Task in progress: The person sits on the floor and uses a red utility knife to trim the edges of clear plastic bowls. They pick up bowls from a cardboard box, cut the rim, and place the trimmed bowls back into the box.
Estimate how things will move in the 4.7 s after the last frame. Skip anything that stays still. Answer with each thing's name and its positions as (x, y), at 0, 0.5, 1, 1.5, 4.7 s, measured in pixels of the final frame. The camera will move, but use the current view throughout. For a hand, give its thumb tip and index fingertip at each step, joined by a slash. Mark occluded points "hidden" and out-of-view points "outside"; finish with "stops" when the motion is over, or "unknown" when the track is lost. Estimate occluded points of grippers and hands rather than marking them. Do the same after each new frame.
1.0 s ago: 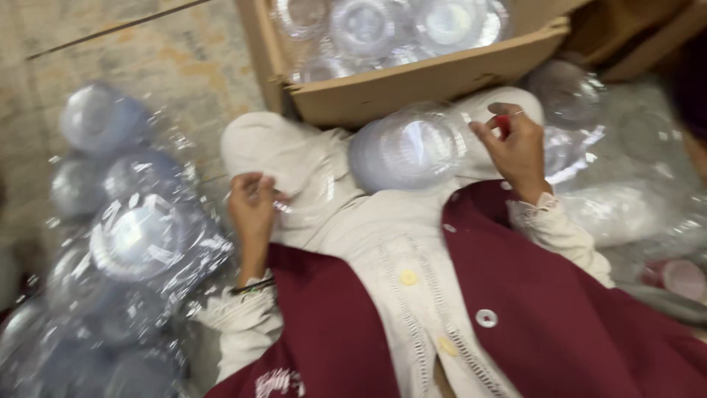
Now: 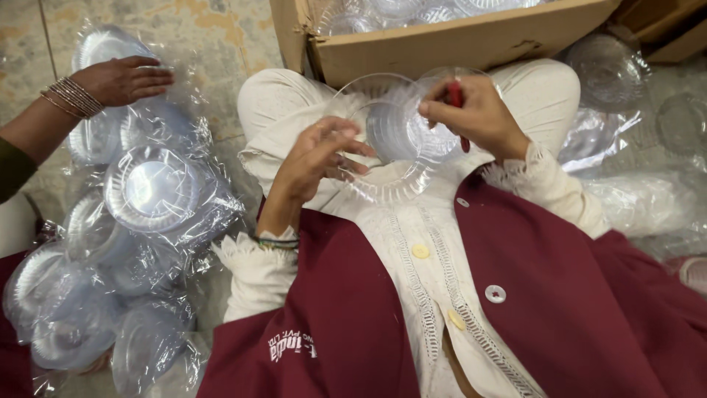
red utility knife: (458, 111) (465, 117) (472, 124) (497, 103) hidden
clear plastic bowl: (376, 138) (352, 100) (384, 100) hidden hidden
stack of clear plastic bowls: (407, 130) (407, 130) (407, 130) (425, 127) (421, 136)
left hand: (345, 129)/(355, 127) (333, 122)/(339, 108) (349, 126)/(355, 115) (391, 102)/(364, 103) (358, 7)/outside
right hand: (423, 99)/(425, 102) (460, 99)/(442, 105) (454, 110)/(452, 104) (467, 112)/(492, 95) unknown

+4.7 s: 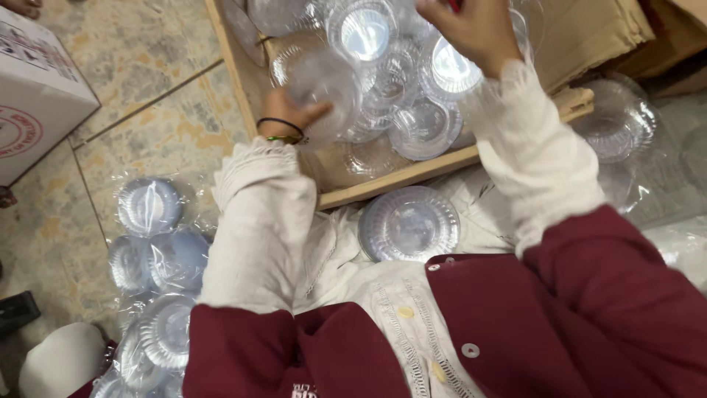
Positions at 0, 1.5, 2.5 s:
red utility knife: hidden (416, 222) (422, 206)
small bunch of clear plastic bowls: (320, 97) (328, 218) (346, 259)
left hand: (331, 114)/(315, 97) (249, 254)/(277, 221) (317, 273)/(293, 235)

